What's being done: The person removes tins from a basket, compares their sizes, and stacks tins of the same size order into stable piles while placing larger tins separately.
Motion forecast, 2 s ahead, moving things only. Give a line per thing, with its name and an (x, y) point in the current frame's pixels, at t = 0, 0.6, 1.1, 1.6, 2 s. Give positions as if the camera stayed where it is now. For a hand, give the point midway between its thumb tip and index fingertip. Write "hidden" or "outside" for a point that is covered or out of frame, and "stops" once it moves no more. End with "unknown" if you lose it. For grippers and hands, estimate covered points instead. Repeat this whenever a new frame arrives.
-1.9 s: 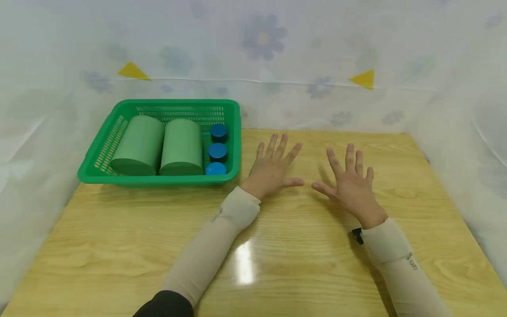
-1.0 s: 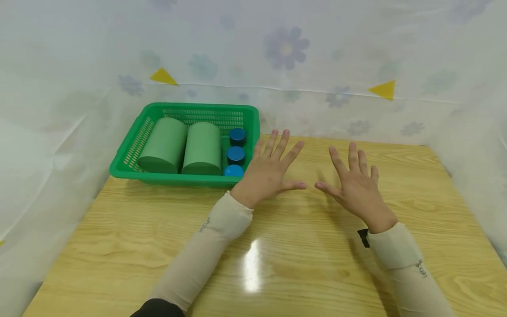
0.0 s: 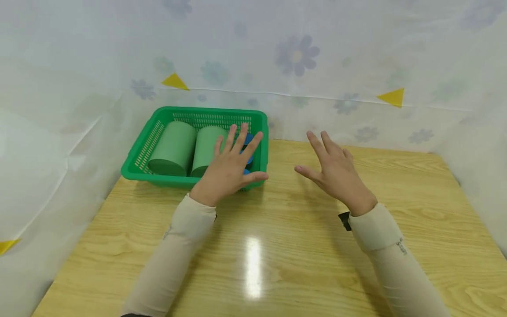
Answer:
left hand: (266, 155) (237, 151) (201, 146) (153, 144) (150, 147)
right hand: (304, 151) (283, 148) (268, 143) (248, 139) (236, 146)

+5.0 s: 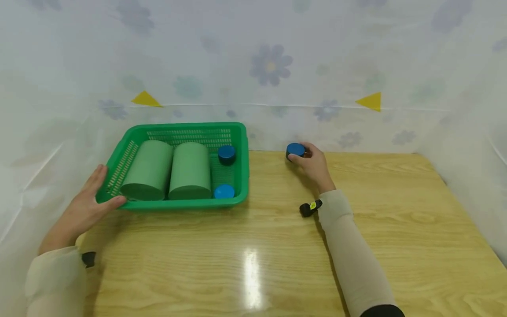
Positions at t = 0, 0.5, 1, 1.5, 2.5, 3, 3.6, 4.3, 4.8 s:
small blue tin: (224, 192) (224, 192) (224, 192) (224, 192) (224, 192) (224, 192) (221, 189) (221, 187) (219, 177)
right hand: (297, 148) (294, 155) (296, 154) (298, 138) (221, 176) (216, 182) (225, 189) (229, 188) (220, 177)

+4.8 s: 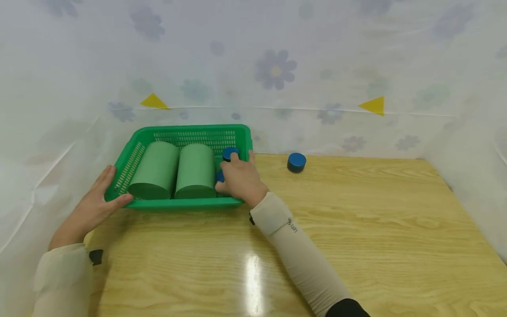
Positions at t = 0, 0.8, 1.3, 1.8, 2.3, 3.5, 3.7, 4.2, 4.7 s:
small blue tin: (223, 178) (245, 142) (279, 135) (298, 144) (299, 151) stops
right hand: (223, 178) (245, 137) (279, 130) (299, 139) (300, 148) (301, 148) (305, 140) (294, 118) (236, 131)

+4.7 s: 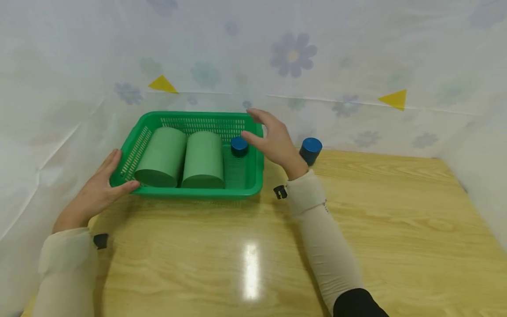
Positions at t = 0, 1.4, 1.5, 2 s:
right hand: (246, 121) (234, 145) (235, 147) (237, 153)

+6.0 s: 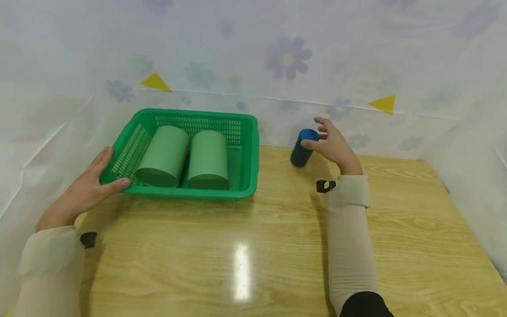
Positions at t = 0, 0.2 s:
right hand: (311, 128) (318, 115)

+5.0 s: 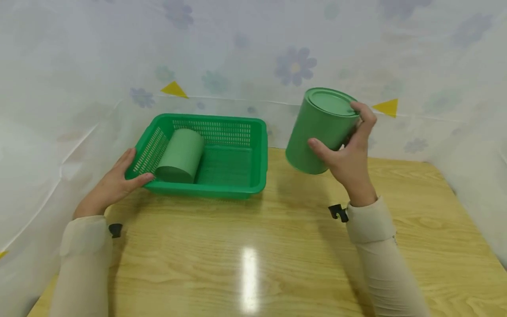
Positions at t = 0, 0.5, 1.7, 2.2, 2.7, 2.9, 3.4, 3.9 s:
large green tin: (322, 130) (381, 135) (373, 155) (373, 157) stops
right hand: (332, 122) (392, 132) (383, 154) (385, 154) (394, 140) (397, 127) (359, 110) (310, 100)

